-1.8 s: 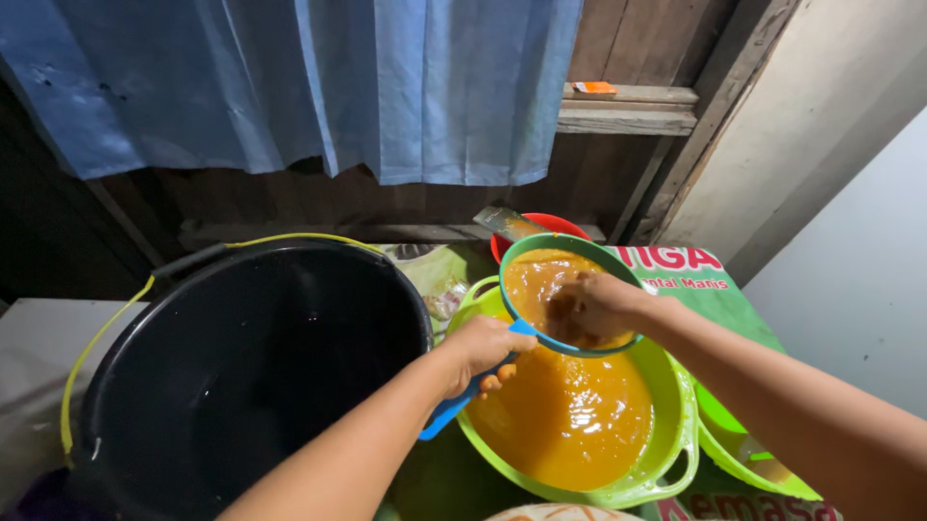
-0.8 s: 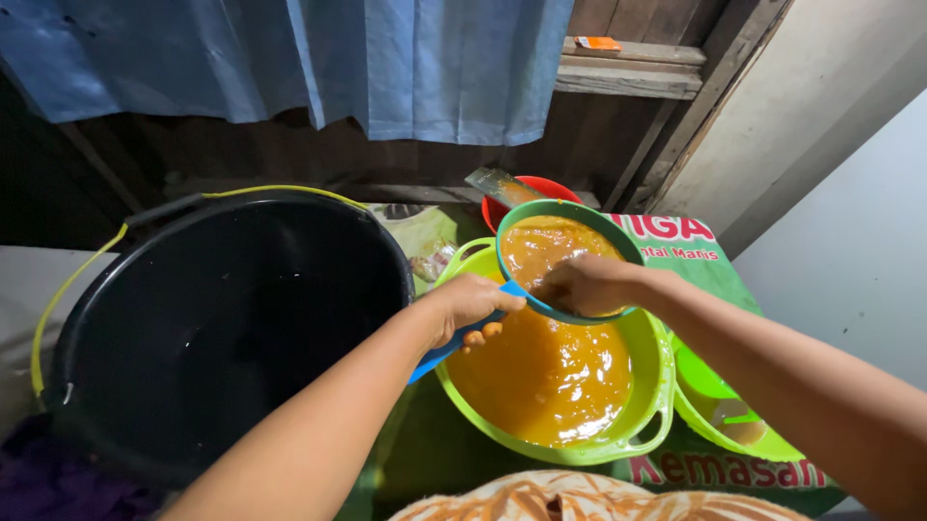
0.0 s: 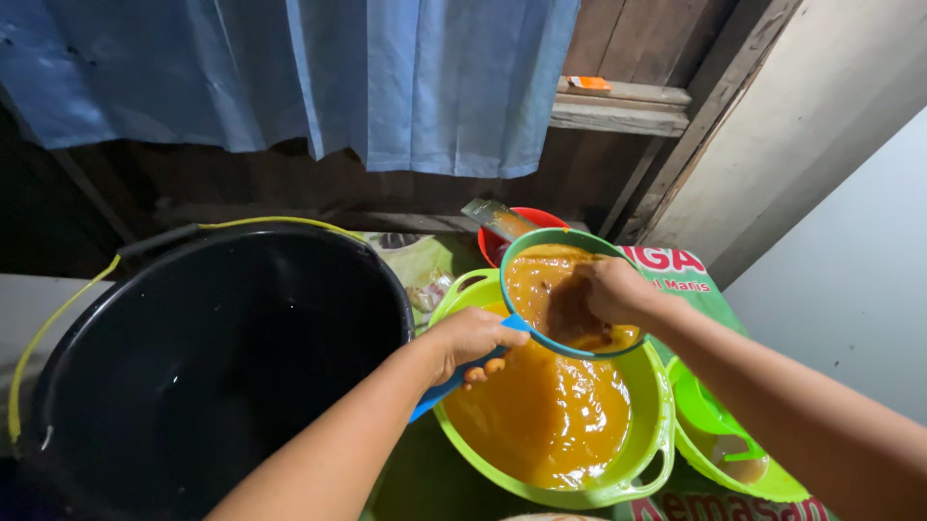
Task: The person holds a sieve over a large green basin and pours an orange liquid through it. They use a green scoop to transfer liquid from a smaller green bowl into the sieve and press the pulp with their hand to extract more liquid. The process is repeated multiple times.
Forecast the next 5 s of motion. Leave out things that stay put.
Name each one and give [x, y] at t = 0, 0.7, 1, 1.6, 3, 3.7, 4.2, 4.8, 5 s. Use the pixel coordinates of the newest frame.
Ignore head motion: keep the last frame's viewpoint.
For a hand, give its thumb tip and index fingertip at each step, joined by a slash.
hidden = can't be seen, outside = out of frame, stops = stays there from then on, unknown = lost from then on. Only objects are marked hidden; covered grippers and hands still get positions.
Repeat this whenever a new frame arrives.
right hand: [588, 291]/[570, 278] [560, 296]/[559, 275] [549, 313]/[530, 310] [532, 315]/[530, 307] [579, 308]/[576, 296] [529, 326]/[530, 318] [544, 334]/[555, 327] [586, 234]/[575, 248] [580, 232]/[582, 253]

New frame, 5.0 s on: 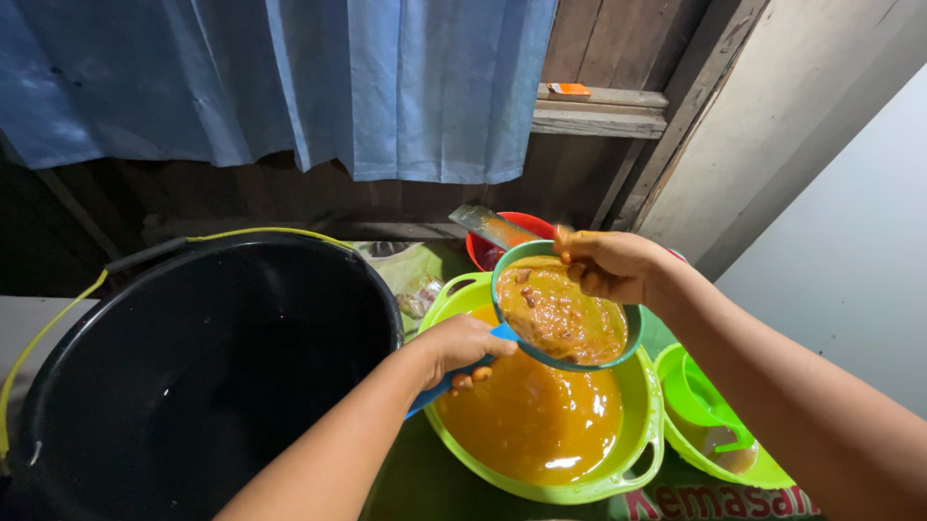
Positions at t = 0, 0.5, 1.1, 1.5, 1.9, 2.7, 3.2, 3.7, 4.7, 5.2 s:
teal sieve with blue handle: [565, 304] [568, 309] [568, 309] [569, 297] [567, 299] [566, 311] [569, 316] [572, 321] [573, 323] [577, 328]
green plastic scoop cup: [698, 394] [698, 394] [698, 394] [698, 394] [698, 394] [698, 394] [712, 381] [736, 388] [736, 392] [699, 277]
right hand: [558, 231]/[562, 251] [563, 223]/[573, 256] [548, 252]/[560, 285] [536, 318]/[528, 309] [546, 295]/[543, 287] [665, 291]/[660, 282] [713, 409]/[716, 414] [737, 406]/[756, 373] [767, 406]/[781, 394] [730, 296]/[754, 260]

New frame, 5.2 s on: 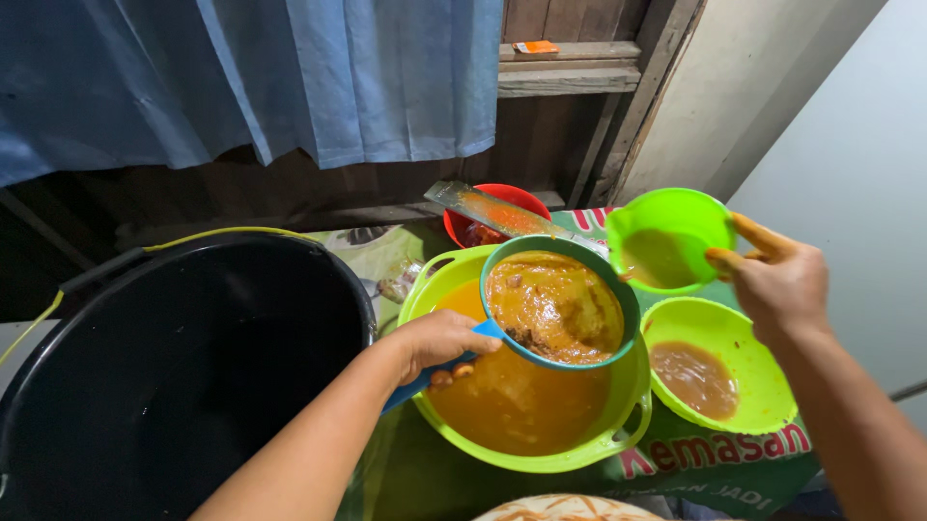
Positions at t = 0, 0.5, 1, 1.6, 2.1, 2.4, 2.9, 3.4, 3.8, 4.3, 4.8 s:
teal sieve with blue handle: [558, 301] [554, 298] [556, 294] [549, 292] [546, 296] [550, 295] [552, 297] [546, 292] [533, 288] stops
green plastic scoop cup: [669, 242] [610, 236] [654, 226] [715, 359] [733, 359] [733, 359] [734, 366] [725, 333] [656, 282] [583, 230] [549, 213]
right hand: [711, 254]/[733, 215] [639, 254]/[629, 213] [695, 246]/[716, 215] [730, 361]/[763, 336] [660, 360]/[670, 357] [648, 364]/[648, 354] [689, 376]/[706, 374] [743, 357]/[739, 360] [704, 294]/[701, 286] [610, 236]/[602, 234] [572, 232]/[573, 228]

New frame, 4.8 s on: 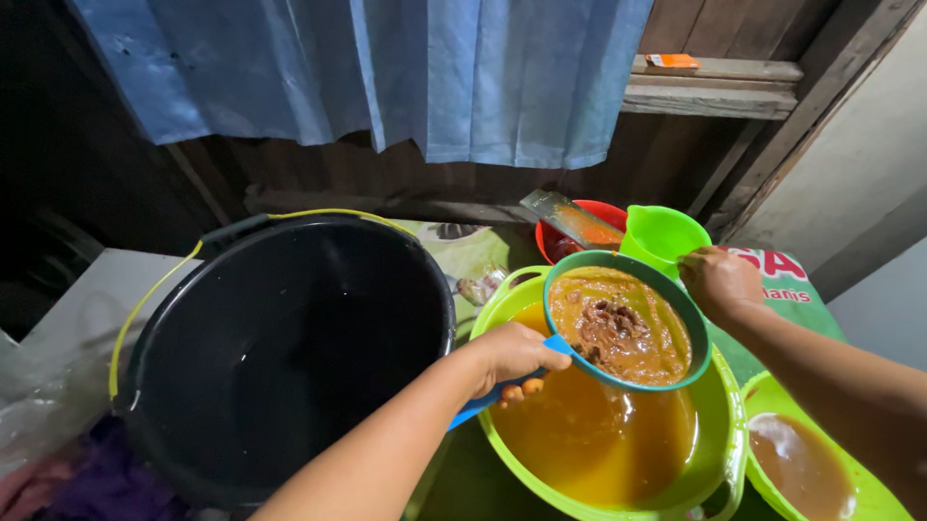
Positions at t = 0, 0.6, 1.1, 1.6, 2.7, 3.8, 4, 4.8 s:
teal sieve with blue handle: [624, 320] [639, 328] [640, 335] [641, 332] [648, 346] stops
small lime-green bowl: [811, 460] [811, 460] [846, 456] [888, 403] [874, 323] [774, 269] [752, 273] [757, 273]
left hand: [568, 362]/[556, 373] [576, 368]/[565, 378] [575, 371]/[559, 381] [575, 368]/[564, 377] [581, 376]/[557, 385] stops
right hand: [681, 264]/[682, 260] [859, 415]/[880, 413] [860, 520]/outside outside outside [872, 282]/[902, 238] [847, 306]/[869, 244] [855, 303]/[883, 248]

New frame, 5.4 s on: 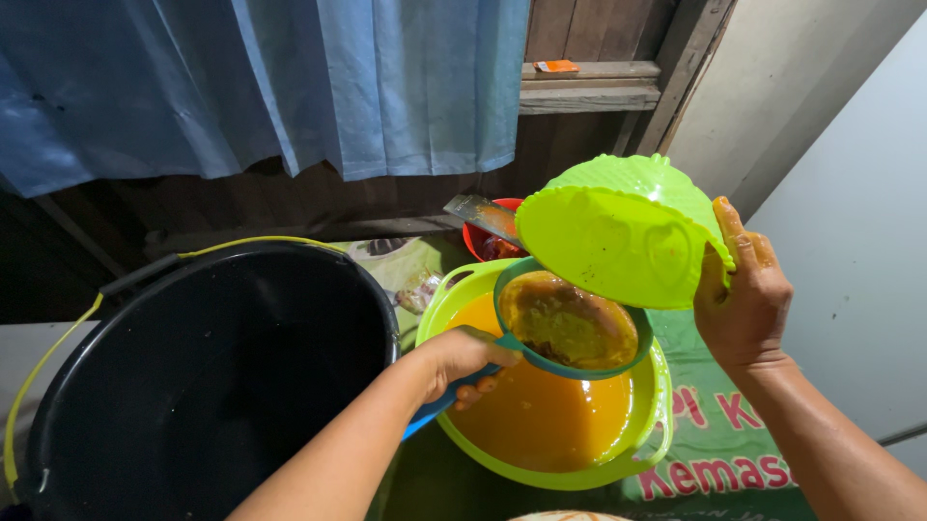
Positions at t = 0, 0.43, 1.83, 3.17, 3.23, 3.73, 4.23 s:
small lime-green bowl: [624, 233] [660, 228] [730, 389] stops
right hand: [715, 248]/[722, 202] [731, 248]/[744, 230] [553, 314]/[547, 294] [564, 320]/[550, 313] [571, 303]/[556, 289] [601, 346]/[585, 318] [557, 288]/[556, 270]

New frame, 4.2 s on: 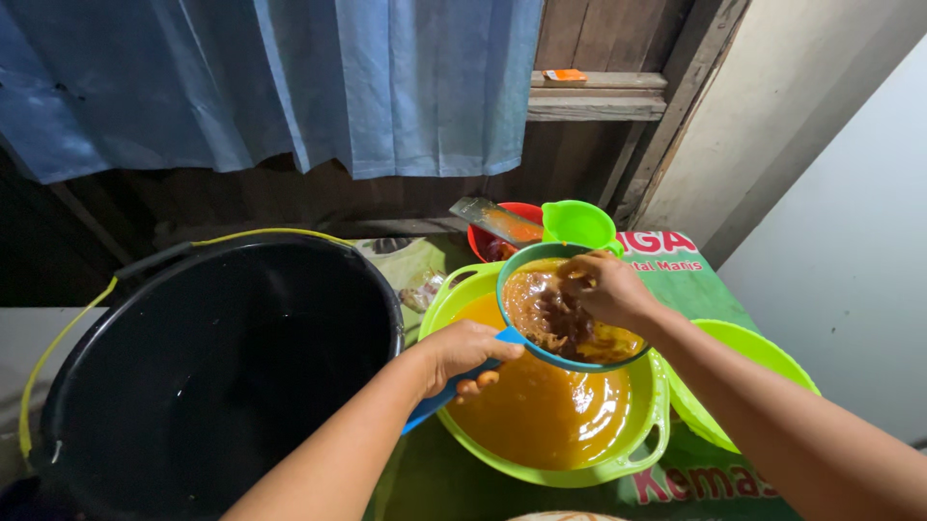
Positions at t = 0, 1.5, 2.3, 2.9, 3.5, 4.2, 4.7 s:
right hand: [563, 289]/[563, 272] [578, 232]/[581, 271] [571, 255]/[573, 291] [560, 296]/[561, 279] [557, 359]/[544, 339] [556, 339]/[551, 325] [534, 348]/[533, 329]

